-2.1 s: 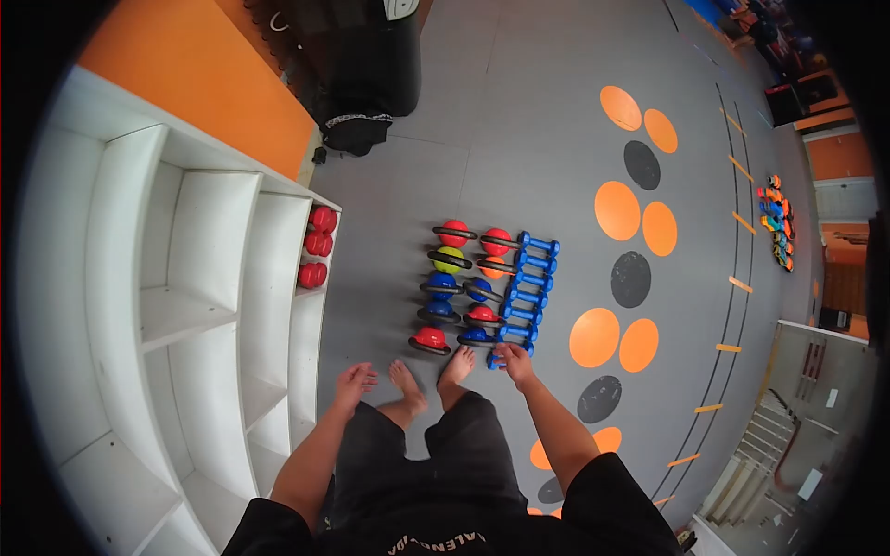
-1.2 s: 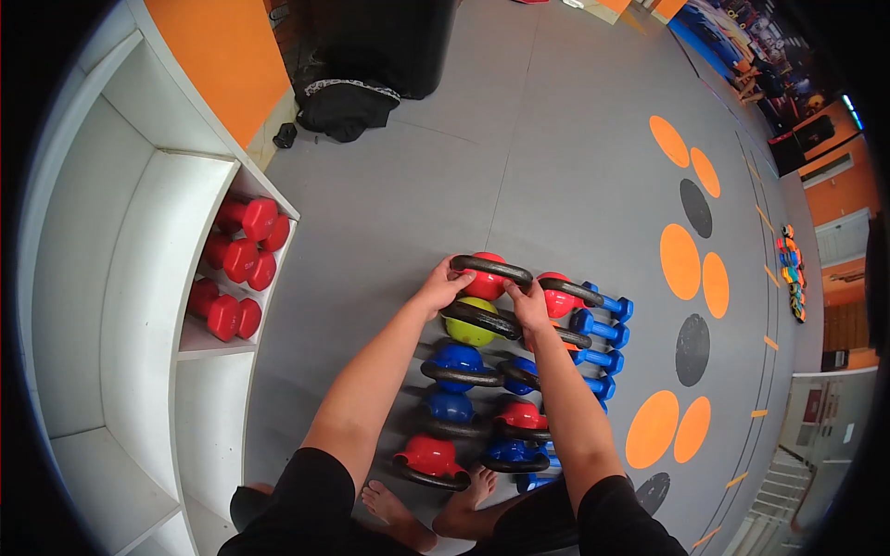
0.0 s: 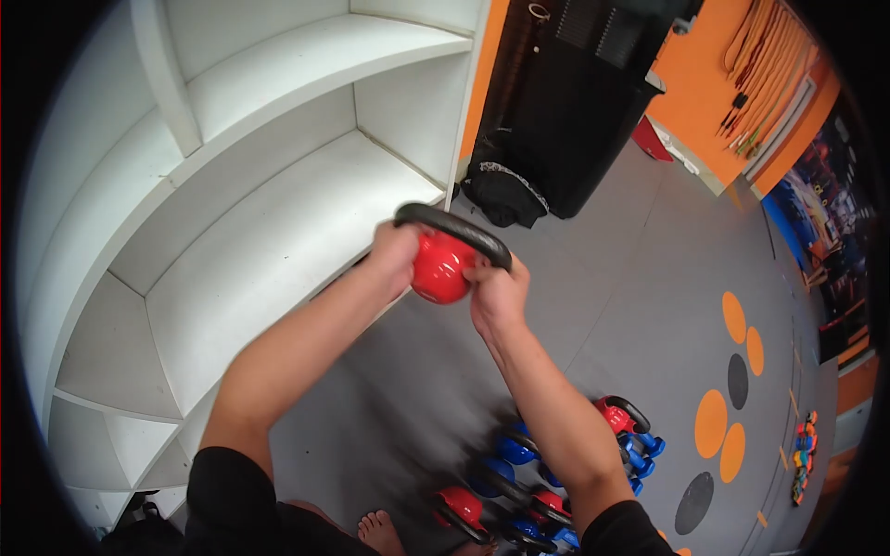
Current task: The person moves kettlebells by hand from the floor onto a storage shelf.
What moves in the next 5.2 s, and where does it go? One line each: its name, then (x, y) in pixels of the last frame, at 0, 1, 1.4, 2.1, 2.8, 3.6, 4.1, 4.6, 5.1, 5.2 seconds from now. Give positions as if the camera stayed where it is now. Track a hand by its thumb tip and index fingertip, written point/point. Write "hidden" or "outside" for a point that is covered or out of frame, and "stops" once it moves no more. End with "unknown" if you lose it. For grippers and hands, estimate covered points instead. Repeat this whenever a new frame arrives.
red kettlebell with black handle: (444, 260) (383, 168) stops
lime green kettlebell: (545, 412) (545, 412) (545, 412) (546, 412) (538, 409) (513, 390) (358, 246) (326, 206) stops
left hand: (426, 227)/(431, 223) (365, 135)/(367, 140) (364, 138)/(358, 141) (540, 403)/(555, 377) (537, 386)/(540, 377) (502, 372)/(501, 361) (322, 211)/(322, 202) (301, 170)/(296, 161) (292, 199)/(264, 175) (337, 236)/(313, 203)
right hand: (466, 273)/(480, 260) (394, 161)/(400, 147) (409, 160)/(414, 143) (580, 403)/(581, 390) (562, 399)/(568, 397) (540, 379)/(542, 381) (368, 214)/(373, 216) (332, 172)/(337, 171) (362, 216)/(376, 185) (413, 254)/(423, 217)

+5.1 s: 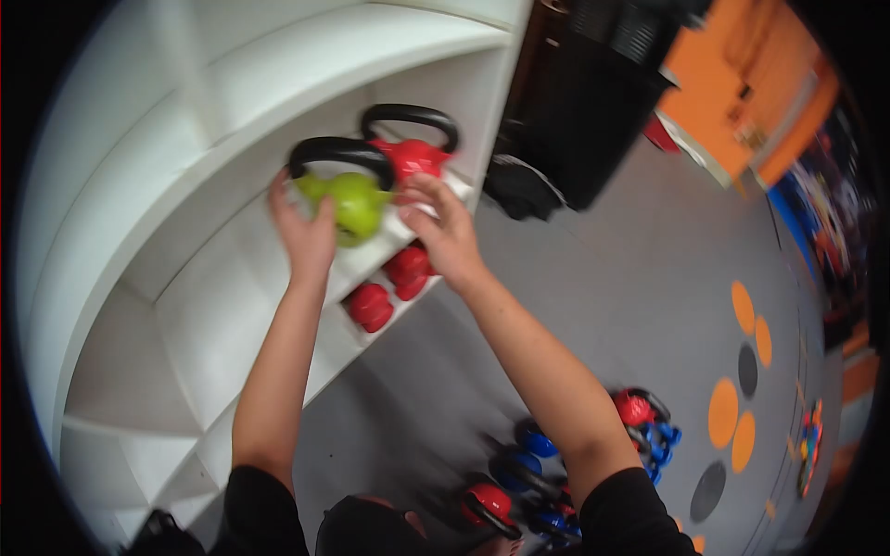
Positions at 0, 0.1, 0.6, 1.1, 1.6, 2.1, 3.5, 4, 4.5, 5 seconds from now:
glossy blue kettlebell: (538, 438) (538, 438) (538, 438) (542, 436) (538, 424) (542, 425) (286, 240) (275, 241) (268, 237) (282, 239)
left hand: (320, 196)/(289, 171) (374, 234)/(349, 200) (586, 361)/(587, 355) (547, 436)/(567, 428) (548, 403)/(549, 400) (548, 404)/(548, 400) (252, 205)/(242, 204) (248, 200)/(250, 201) (236, 203)/(236, 185) (510, 465)/(534, 441)
right hand: (401, 214)/(412, 181) (457, 252)/(465, 215) (654, 402)/(654, 385) (588, 458)/(592, 438) (582, 417)/(586, 420) (571, 412)/(577, 411) (276, 217)/(277, 215) (275, 239)/(289, 213) (480, 333)/(477, 291) (565, 493)/(574, 466)

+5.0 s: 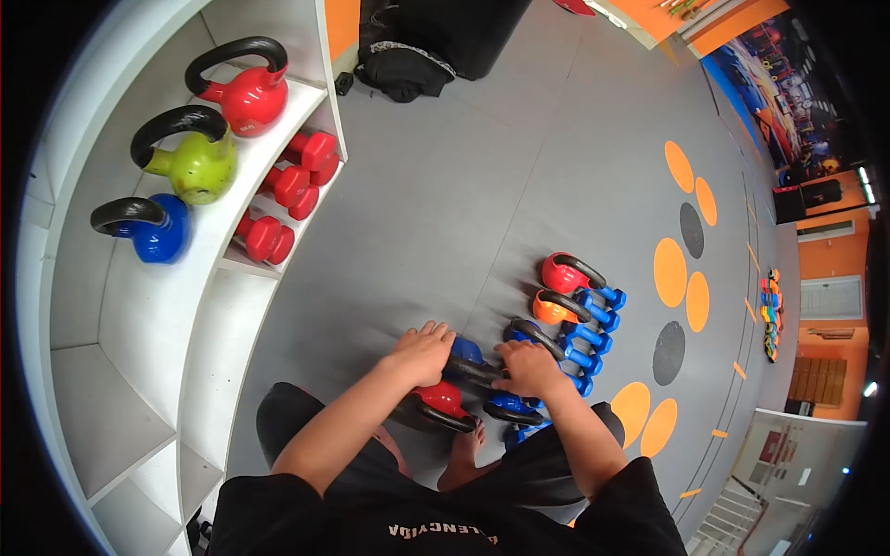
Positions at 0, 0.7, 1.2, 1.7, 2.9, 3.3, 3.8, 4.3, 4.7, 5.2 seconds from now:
dark blue kettlebell: (466, 359) (461, 357) (462, 344) (461, 353) (143, 315) (136, 302) stops
left hand: (435, 363)/(454, 333) (448, 361)/(454, 348) (454, 335)/(458, 324) (453, 336)/(451, 325) (114, 295)/(108, 285) (99, 279)/(100, 268) (101, 279)/(104, 267) (130, 337)/(104, 327) (424, 408)/(434, 366) (416, 419)/(433, 399)
right hand: (501, 381)/(504, 351) (496, 376)/(494, 364) (492, 337)/(498, 322) (473, 342)/(481, 340) (132, 314)/(130, 305) (121, 301)/(123, 298) (134, 316)/(126, 277) (436, 341)/(426, 313) (471, 397)/(465, 374) (477, 436)/(474, 428)

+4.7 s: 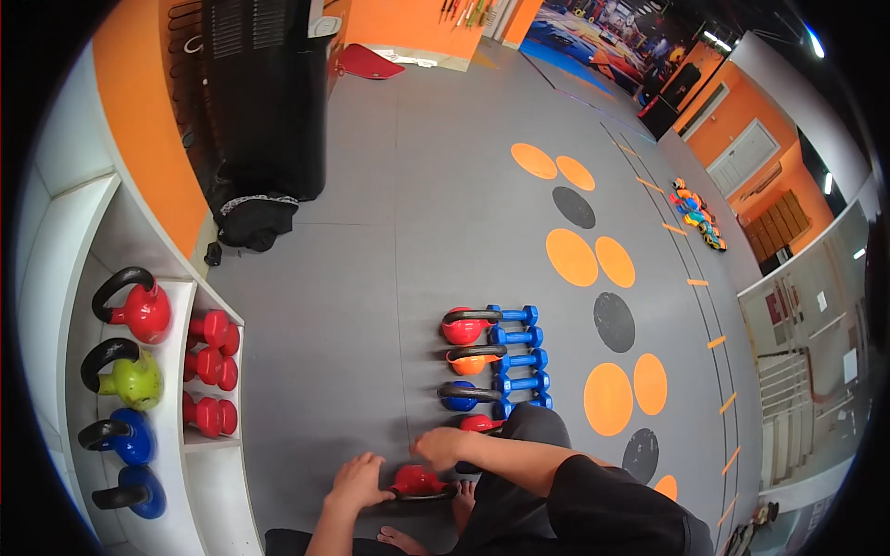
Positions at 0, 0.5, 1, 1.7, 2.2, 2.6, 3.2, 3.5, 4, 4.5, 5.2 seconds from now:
red kettlebell with black handle: (416, 482) (414, 482) (407, 472) (403, 462) (322, 454) (190, 551) (165, 547) (161, 549) (154, 554) stops
left hand: (391, 497)/(382, 461) (400, 508)/(406, 486) (382, 465)/(378, 455) (377, 448)/(377, 449) (282, 439)/(287, 450) (145, 537)/(153, 544) (121, 537)/(120, 533) (136, 538)/(132, 537) (195, 537)/(177, 546) (333, 526)/(310, 511) unknown
right hand: (427, 471)/(413, 455) (458, 498)/(453, 492) (427, 464)/(423, 455) (400, 442)/(401, 439) (327, 451)/(321, 444) (192, 555)/(181, 548) outside outside (202, 533)/(173, 515) (343, 472)/(323, 449) (752, 473)/(716, 473)

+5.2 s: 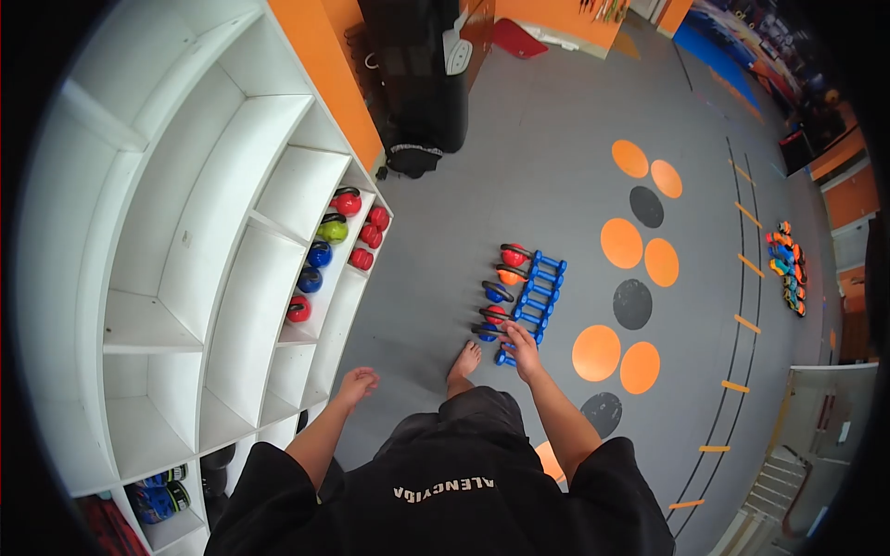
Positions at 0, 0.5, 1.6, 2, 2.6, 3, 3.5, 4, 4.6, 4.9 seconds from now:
left hand: (373, 375)/(373, 371) (376, 441)/(386, 437) (537, 455)/(542, 448) (547, 489)/(554, 479) (590, 487)/(596, 475) (662, 415)/(663, 406) (660, 409)/(663, 399) (661, 389)/(665, 379) (709, 340)/(706, 332) (718, 319)/(711, 313)
right hand: (510, 328)/(505, 322) (515, 388)/(504, 378) (666, 361)/(650, 360) (670, 356)/(652, 356) (702, 352)/(685, 355) (723, 301)/(710, 307) (731, 287)/(717, 293) (748, 270)/(736, 276) (737, 244)/(728, 255) (742, 223)/(732, 231)

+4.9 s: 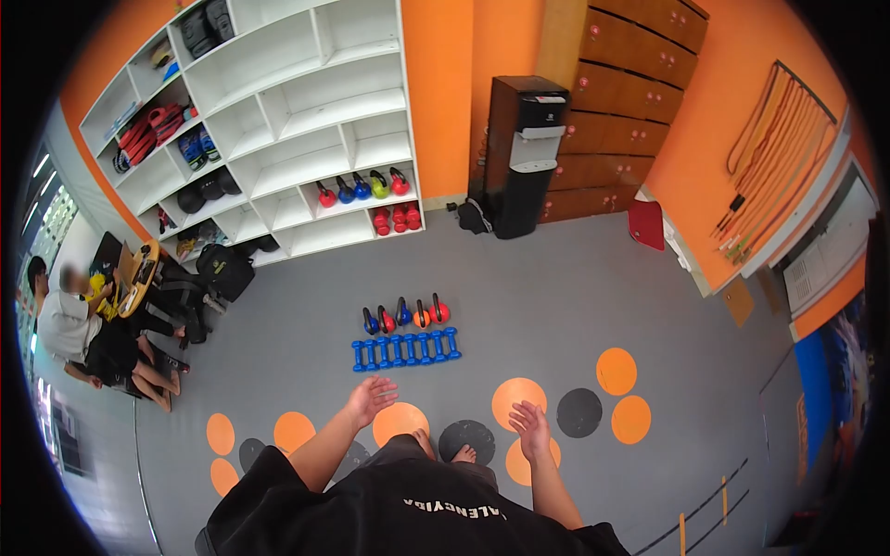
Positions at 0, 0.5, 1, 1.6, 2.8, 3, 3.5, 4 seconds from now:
left hand: (375, 375)/(389, 382) (397, 350)/(413, 357) (425, 310)/(440, 319) (456, 301)/(468, 307) (460, 345)/(473, 341) (466, 346)/(478, 341) (519, 308)/(526, 306) (505, 298)/(513, 296)
right hand: (540, 407)/(523, 403) (531, 388)/(511, 386) (546, 336)/(526, 337) (577, 282)/(561, 289) (577, 282)/(560, 292) (575, 276)/(559, 287) (585, 253)/(570, 264) unknown

